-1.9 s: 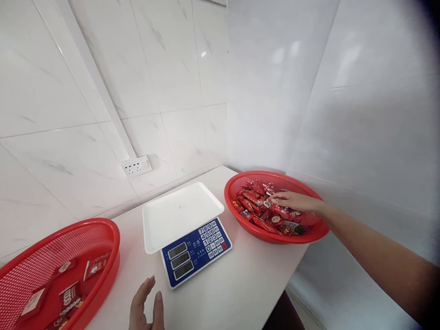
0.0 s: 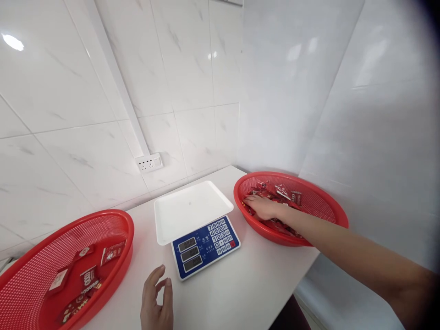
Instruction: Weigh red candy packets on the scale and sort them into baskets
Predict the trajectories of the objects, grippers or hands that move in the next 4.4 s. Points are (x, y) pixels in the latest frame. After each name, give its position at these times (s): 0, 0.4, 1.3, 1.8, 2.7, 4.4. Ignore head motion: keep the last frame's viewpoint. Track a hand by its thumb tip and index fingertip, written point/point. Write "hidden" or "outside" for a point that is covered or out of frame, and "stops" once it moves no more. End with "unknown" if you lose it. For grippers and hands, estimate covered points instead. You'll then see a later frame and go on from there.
plain red square candy packet: hidden hidden (223, 196) (189, 213) stops
right hand: (254, 216)/(244, 206) (249, 204)/(246, 203) (226, 189)/(223, 182) (258, 203)/(254, 190) (273, 189)/(274, 183) (284, 205)/(280, 193)

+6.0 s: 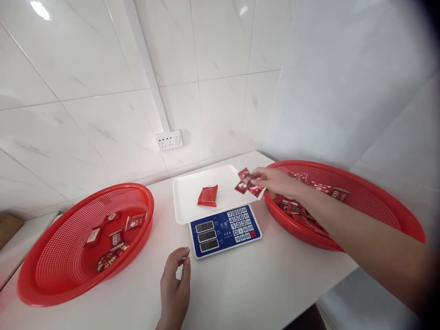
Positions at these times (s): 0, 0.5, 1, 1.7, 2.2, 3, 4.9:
small dark red candy packet: (242, 187) (228, 197) (228, 197) (228, 197) (228, 197) (228, 197) hidden
small dark red candy packet: (245, 175) (240, 172) (221, 188) stops
red and white patterned candy packet: (256, 189) (246, 185) (239, 190) (232, 293) (230, 286) (194, 212) hidden
left hand: (187, 258)/(189, 251) (186, 261)/(189, 253) (185, 261)/(189, 253) (231, 294)/(232, 274) (227, 290)/(225, 286) (189, 219)/(189, 217) (246, 261)/(243, 260)
right hand: (251, 181)/(248, 180) (244, 176)/(242, 174) (237, 182)/(235, 176) (232, 292)/(220, 262) (229, 289)/(234, 301) (236, 279)/(227, 272) (308, 201)/(311, 197)

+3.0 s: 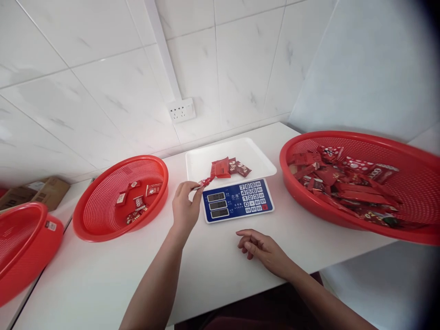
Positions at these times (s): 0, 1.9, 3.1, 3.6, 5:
left hand: (200, 188)/(201, 187) (255, 228)/(251, 227) (255, 231)/(255, 233) (257, 233)/(257, 235) (253, 236)/(258, 238)
right hand: (243, 242)/(235, 236) (335, 178)/(341, 173) (353, 156)/(352, 154) unknown

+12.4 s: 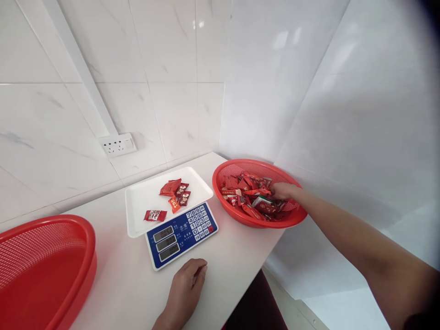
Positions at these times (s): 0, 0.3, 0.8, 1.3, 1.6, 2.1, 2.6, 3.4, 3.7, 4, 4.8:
dark red candy packet with white print: hidden hidden (205, 191) (178, 196) stops
bright red-orange candy packet: hidden hidden hidden (225, 241) (227, 266) (226, 265) (228, 267) (228, 270) stops
left hand: (204, 266)/(208, 266) (204, 266)/(208, 267) (202, 269)/(208, 268) (206, 273)/(212, 269) (211, 278)/(215, 274) (210, 277)/(215, 271) (187, 232)/(192, 228) (180, 194)/(185, 195) (181, 202)/(185, 197) (205, 178)/(202, 163) (119, 290)/(123, 279)
right hand: (270, 200)/(276, 200) (265, 184)/(275, 188) (204, 188)/(210, 193) (207, 227)/(203, 227) (214, 247)/(210, 253) (213, 252)/(207, 258) (212, 256)/(206, 259) (212, 262)/(204, 262) (212, 260)/(204, 261) stops

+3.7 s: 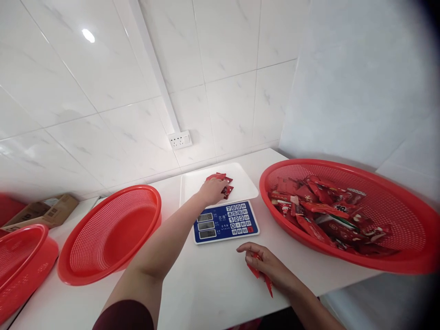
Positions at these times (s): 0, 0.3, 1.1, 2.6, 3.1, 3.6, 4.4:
red candy packet with white label: (200, 201) (200, 201) (200, 201) hidden (202, 189) stops
dark red candy packet with white print: (220, 187) (220, 187) (220, 187) (220, 187) (217, 199) (213, 214) (226, 195)
left hand: (222, 194)/(227, 190) (248, 175)/(247, 159) (171, 242)/(174, 237) (211, 197)/(211, 196) (230, 194)/(226, 192) (210, 210)/(218, 213) (218, 193)/(223, 186)
right hand: (244, 255)/(237, 253) (244, 254)/(237, 252) (242, 252)/(238, 252) (242, 253)/(236, 252) (243, 253)/(237, 252) (245, 246)/(239, 248) (242, 248)/(238, 246)

